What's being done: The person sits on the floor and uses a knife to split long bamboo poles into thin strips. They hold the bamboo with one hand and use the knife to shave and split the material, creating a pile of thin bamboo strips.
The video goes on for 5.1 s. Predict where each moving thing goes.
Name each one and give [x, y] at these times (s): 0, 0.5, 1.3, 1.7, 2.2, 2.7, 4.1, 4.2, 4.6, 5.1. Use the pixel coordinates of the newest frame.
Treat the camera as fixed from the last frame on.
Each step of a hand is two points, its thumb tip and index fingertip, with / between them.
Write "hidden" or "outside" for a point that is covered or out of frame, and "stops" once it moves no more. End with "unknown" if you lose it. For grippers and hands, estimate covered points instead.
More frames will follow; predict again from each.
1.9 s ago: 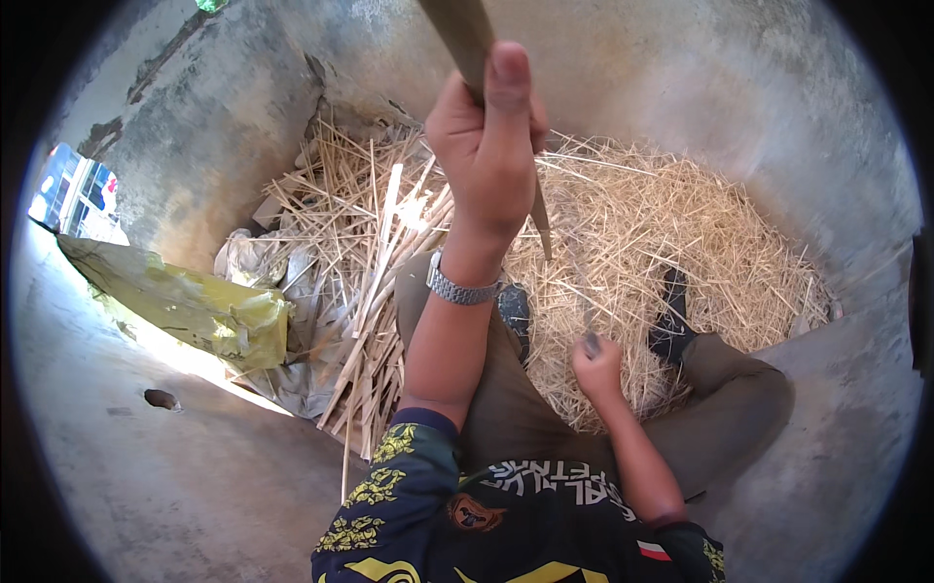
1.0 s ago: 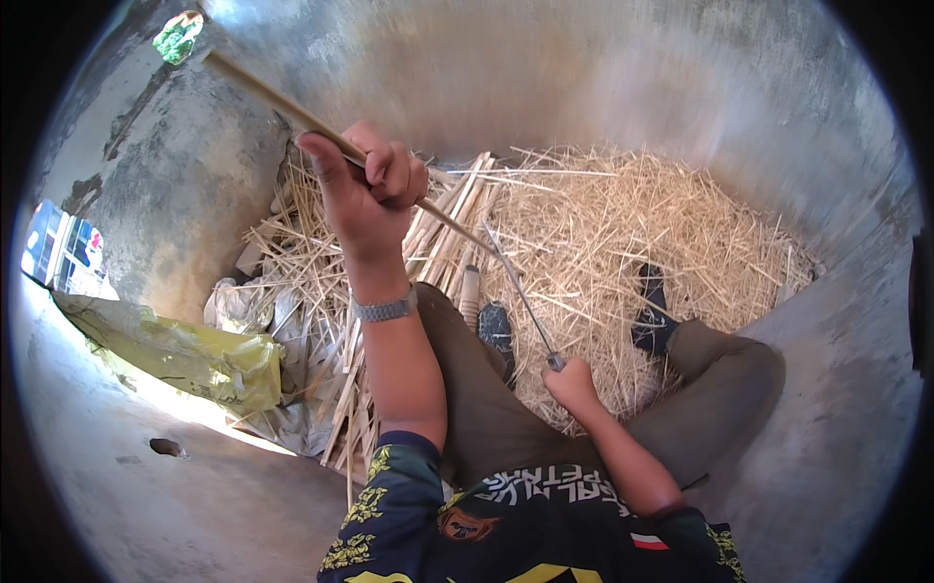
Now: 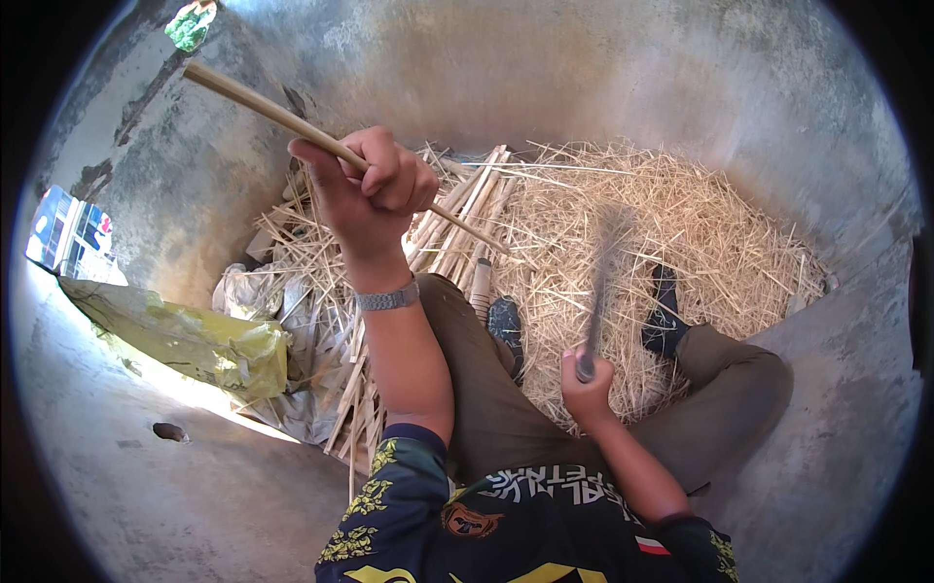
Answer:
long flat bamboo strip: [388, 179] [397, 167] [428, 170] [456, 143] [449, 137] [457, 141] [422, 144] [428, 140] [445, 157] [462, 159]
long knife with wooden handle: [598, 299] [616, 293] [543, 296] [562, 249] [552, 255] [552, 313] [561, 246] [562, 228] [539, 297] [541, 306]
left hand: [281, 149]/[362, 188] [289, 129]/[374, 163] [321, 107]/[388, 122] [375, 49]/[413, 73] [365, 34]/[395, 54] [397, 49]/[425, 68] [319, 64]/[358, 67] [362, 51]/[372, 67] [382, 60]/[396, 79] [405, 64]/[428, 82]
right hand: [566, 356]/[572, 375] [567, 350]/[574, 367] [549, 346]/[556, 357] [542, 312]/[553, 327] [557, 318]/[562, 331] [564, 353]/[569, 361] [559, 305]/[564, 320] [559, 292]/[563, 308] [547, 345]/[555, 354] [552, 369]/[561, 380]

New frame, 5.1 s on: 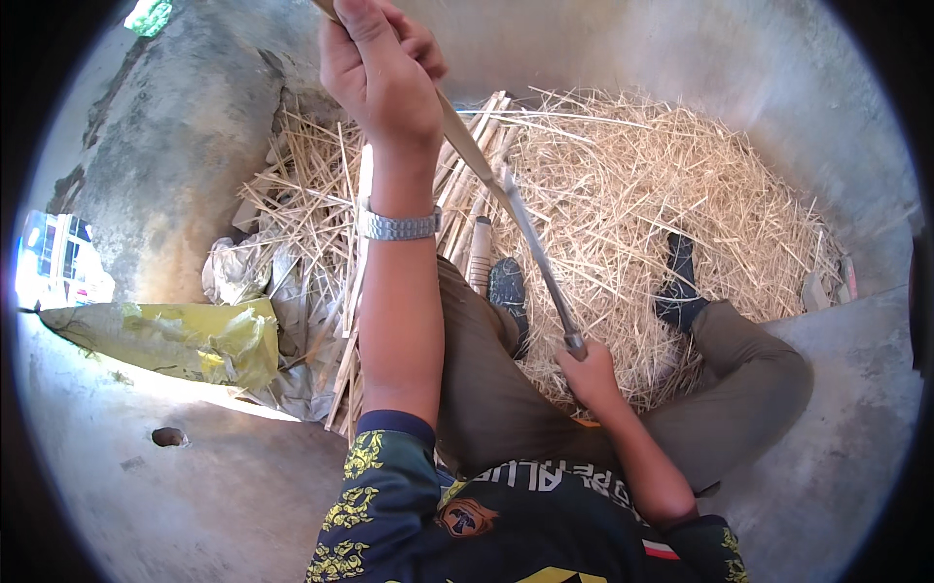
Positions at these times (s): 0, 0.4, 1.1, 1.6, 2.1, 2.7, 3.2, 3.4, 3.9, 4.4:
long flat bamboo strip: [444, 117] [448, 116] [433, 129] [437, 127] [439, 134] [458, 132] [445, 137] [429, 142] [435, 133] [428, 136]
long knife with wooden handle: [549, 277] [575, 255] [540, 259] [545, 251] [548, 255] [551, 274] [555, 281] [557, 256] [556, 288] [558, 287]
left hand: outside/[391, 18] outside/[385, 19] [330, 20]/[370, 36] [330, 17]/[371, 31] [335, 19]/[378, 29] [370, 4]/[420, 19] [344, 11]/[390, 19] [314, 31]/[365, 34] [317, 22]/[366, 26] [309, 25]/[358, 30]
right hand: [561, 349]/[570, 361] [560, 334]/[566, 342] [557, 337]/[566, 352] [565, 330]/[572, 339] [568, 328]/[574, 340] [559, 329]/[568, 340] [570, 332]/[575, 338] [561, 316]/[568, 317] [571, 334]/[580, 343] [571, 329]/[579, 332]

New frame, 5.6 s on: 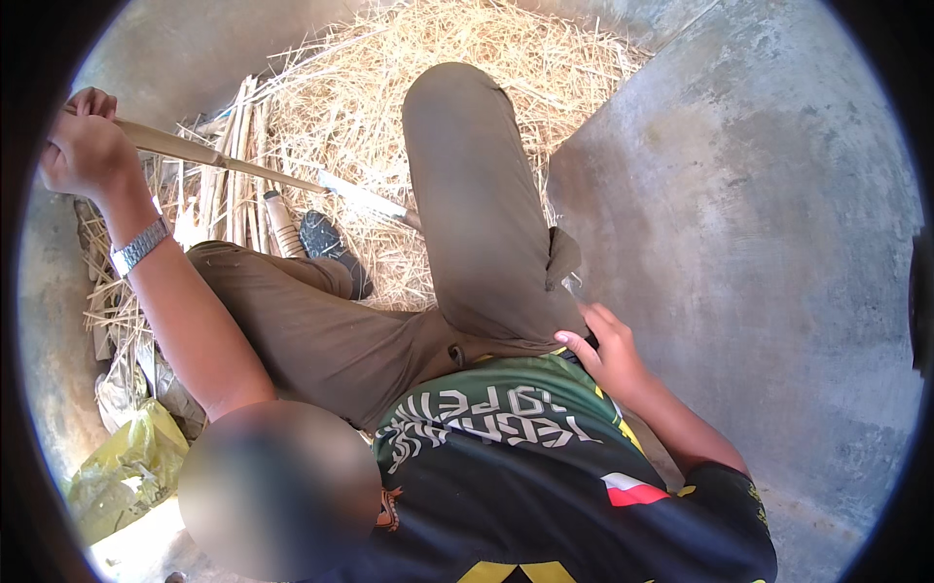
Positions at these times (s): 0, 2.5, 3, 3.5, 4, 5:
long flat bamboo strip: [146, 138] [165, 125] [144, 145] [165, 120] [158, 125] [155, 115]
long knife with wooden handle: [382, 207] [382, 207] [382, 207] [384, 205] [335, 122] [312, 200]
right hand: [564, 342]/[576, 305] [564, 305]/[581, 297] [485, 158]/[503, 155] [411, 234]/[428, 214] [381, 188]/[394, 196] [355, 238]/[365, 245]

